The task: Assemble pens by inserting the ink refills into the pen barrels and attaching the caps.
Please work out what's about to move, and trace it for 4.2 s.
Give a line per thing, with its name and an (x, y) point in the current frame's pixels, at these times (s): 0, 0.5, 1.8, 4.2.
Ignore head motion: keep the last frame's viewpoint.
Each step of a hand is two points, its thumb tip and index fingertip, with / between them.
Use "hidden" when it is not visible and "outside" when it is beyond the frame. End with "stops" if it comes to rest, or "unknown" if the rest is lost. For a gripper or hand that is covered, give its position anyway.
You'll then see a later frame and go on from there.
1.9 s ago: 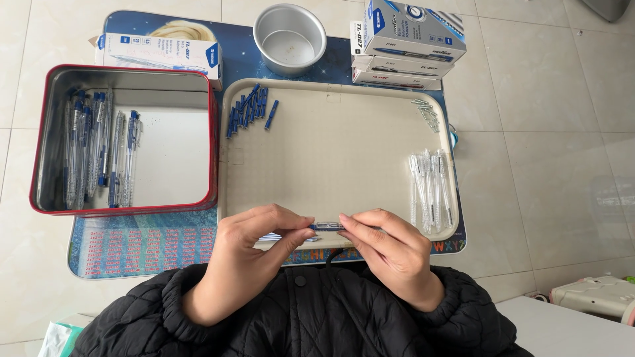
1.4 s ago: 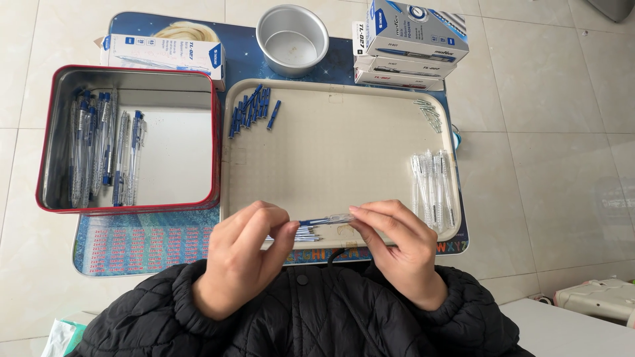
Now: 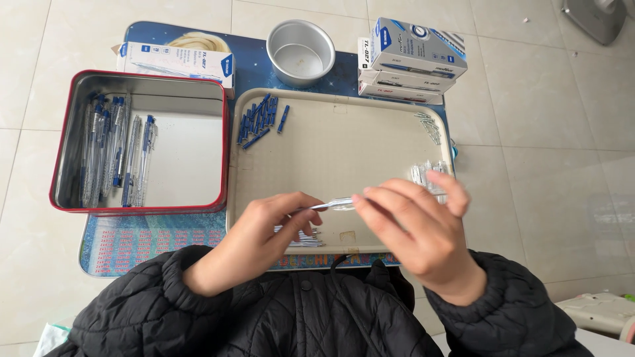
clear pen barrel: (359, 202) (410, 208) (464, 197) hidden
striped ink refill: (332, 204) (315, 206) (282, 206) hidden
left hand: (312, 213)/(319, 224) (286, 212)/(303, 205) (245, 222)/(269, 205) (165, 148)/(142, 151)
right hand: (368, 199)/(356, 201) (378, 207)/(382, 189) (467, 163)/(456, 166) (376, 356)/(335, 339)

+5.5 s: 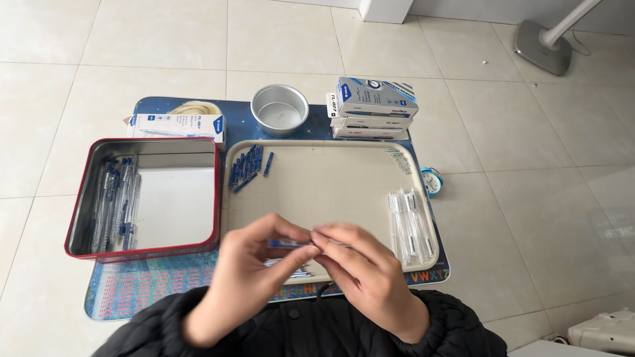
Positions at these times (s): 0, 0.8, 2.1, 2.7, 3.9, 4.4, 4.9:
clear pen barrel: (308, 243) (321, 247) (329, 244) (323, 229) (412, 160) (431, 186) (424, 219)
blue pen cap: (283, 243) (303, 248) (256, 178) (262, 170) stops
striped ink refill: hidden hidden (324, 244) (306, 234) (265, 246) (265, 248) (266, 252)
left hand: (314, 252)/(308, 245) (297, 253)/(298, 248) (235, 204)/(250, 206) (281, 246)/(292, 246) (233, 258)/(249, 243) (229, 268)/(248, 245) (229, 267)/(249, 245)
right hand: (321, 256)/(318, 234) (326, 254)/(324, 238) (330, 248)/(328, 240) (338, 225)/(328, 227) (405, 161)/(408, 166) (436, 193)/(434, 191) (428, 216)/(430, 213)

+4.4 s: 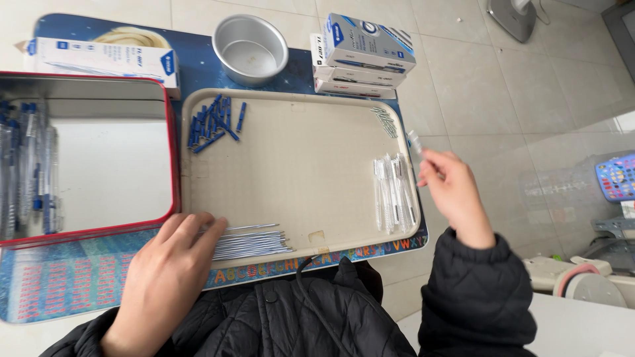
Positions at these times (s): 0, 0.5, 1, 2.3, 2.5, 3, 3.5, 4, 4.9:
clear pen barrel: (422, 156) (411, 190) hidden hidden hidden hidden hidden hidden hidden
clear pen barrel: hidden hidden hidden (319, 237) (318, 243) (322, 236) (328, 228) (329, 227) (365, 239)
blue pen cap: hidden hidden hidden (293, 238) (291, 245) (282, 235) (214, 149) (215, 146) hidden
striped ink refill: hidden hidden hidden hidden hidden hidden (320, 226) (315, 228) (286, 222)
left hand: (198, 251)/(220, 225) (198, 251)/(222, 224) (86, 178)/(64, 188) (282, 252)/(282, 241) (286, 254)/(285, 244) (266, 235)/(263, 242) (215, 165)/(206, 179) (279, 180)/(266, 175) (270, 229)/(276, 226)
right hand: (426, 163)/(422, 160) (415, 186)/(415, 183) (399, 199)/(398, 193) (325, 237)/(324, 228) (322, 240)/(321, 233) (323, 237)/(322, 228) (328, 229)/(327, 223) (332, 224)/(320, 226) (337, 225)/(331, 206)

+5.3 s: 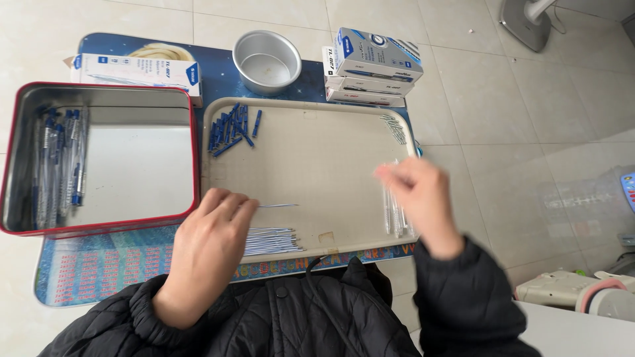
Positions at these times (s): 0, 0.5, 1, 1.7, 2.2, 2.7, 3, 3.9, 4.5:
clear pen barrel: (405, 183) (406, 125) (406, 181) hidden hidden hidden hidden hidden hidden
striped ink refill: (262, 206) (254, 210) (255, 212) (263, 220) (263, 220) (263, 220) hidden hidden hidden
clear pen barrel: hidden hidden hidden hidden hidden (123, 123) (309, 239) (331, 220) (348, 218)
blue pen cap: hidden hidden hidden hidden hidden (128, 97) (296, 243) (299, 219) (255, 164)
left hand: (236, 220)/(250, 211) (223, 225)/(236, 221) (228, 228)/(246, 211) (224, 228)/(249, 195) (85, 163)/(81, 158) (135, 153)/(129, 152) (320, 246)/(316, 246) (283, 220)/(279, 224) (219, 188)/(234, 187)
right hand: (379, 171)/(387, 183) (397, 121)/(412, 117) (402, 185)/(408, 196) (379, 195)/(379, 195) (353, 206)/(350, 206) (349, 207)/(346, 202) (315, 248)/(309, 229) (332, 225)/(339, 219) (338, 221)/(346, 216)

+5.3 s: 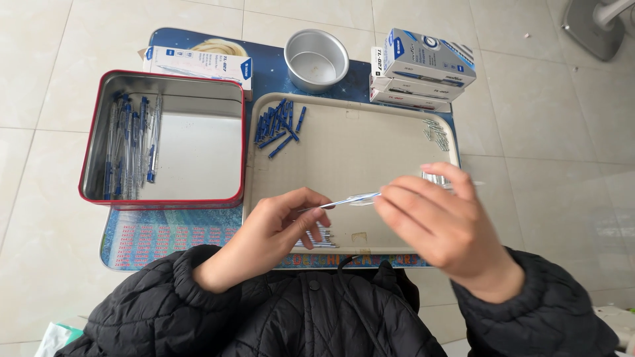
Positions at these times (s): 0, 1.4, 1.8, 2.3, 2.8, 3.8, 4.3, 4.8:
clear pen barrel: (382, 196) (445, 144) (469, 199) (386, 237) (393, 224) (411, 199) (428, 203) (428, 203)
striped ink refill: (345, 201) (295, 205) (291, 205) (299, 201) (303, 213) hidden hidden hidden
left hand: (321, 213)/(329, 216) (256, 218)/(276, 198) (255, 221)/(272, 199) (273, 214)/(294, 204) (315, 237)/(302, 217) (148, 163)/(147, 162) (332, 235)/(324, 238) (331, 251)/(332, 236)
right hand: (391, 203)/(382, 205) (434, 147)/(445, 154) (479, 185)/(471, 167) (375, 259)/(385, 233) (388, 230)/(390, 219) (403, 211)/(405, 205) (353, 239)/(349, 225) (365, 238)/(361, 229)

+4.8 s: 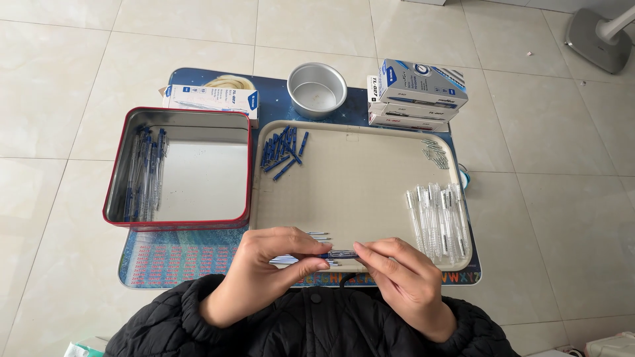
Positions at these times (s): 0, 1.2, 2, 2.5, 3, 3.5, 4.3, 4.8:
clear pen barrel: (353, 255) (367, 238) (364, 233) (361, 216) (369, 228) (451, 167) (478, 138) (421, 220)
blue pen cap: (327, 255) (286, 180) (278, 159) stops
striped ink refill: hidden (359, 236) (355, 232) (336, 221) (323, 227) (293, 218) (288, 222) (289, 229)
left hand: (328, 267)/(329, 252) (266, 208)/(281, 206) (307, 204)/(318, 193) (313, 225)/(327, 226) (312, 232)/(316, 233) (268, 221)/(277, 232) (265, 229)/(273, 231) (268, 235)/(283, 227)
right hand: (362, 254)/(357, 245) (369, 240)/(368, 232) (371, 233)/(365, 229) (375, 213)/(362, 215) (359, 231)/(355, 221) (437, 167)/(443, 175) (469, 151)/(471, 172) (423, 228)/(428, 232)

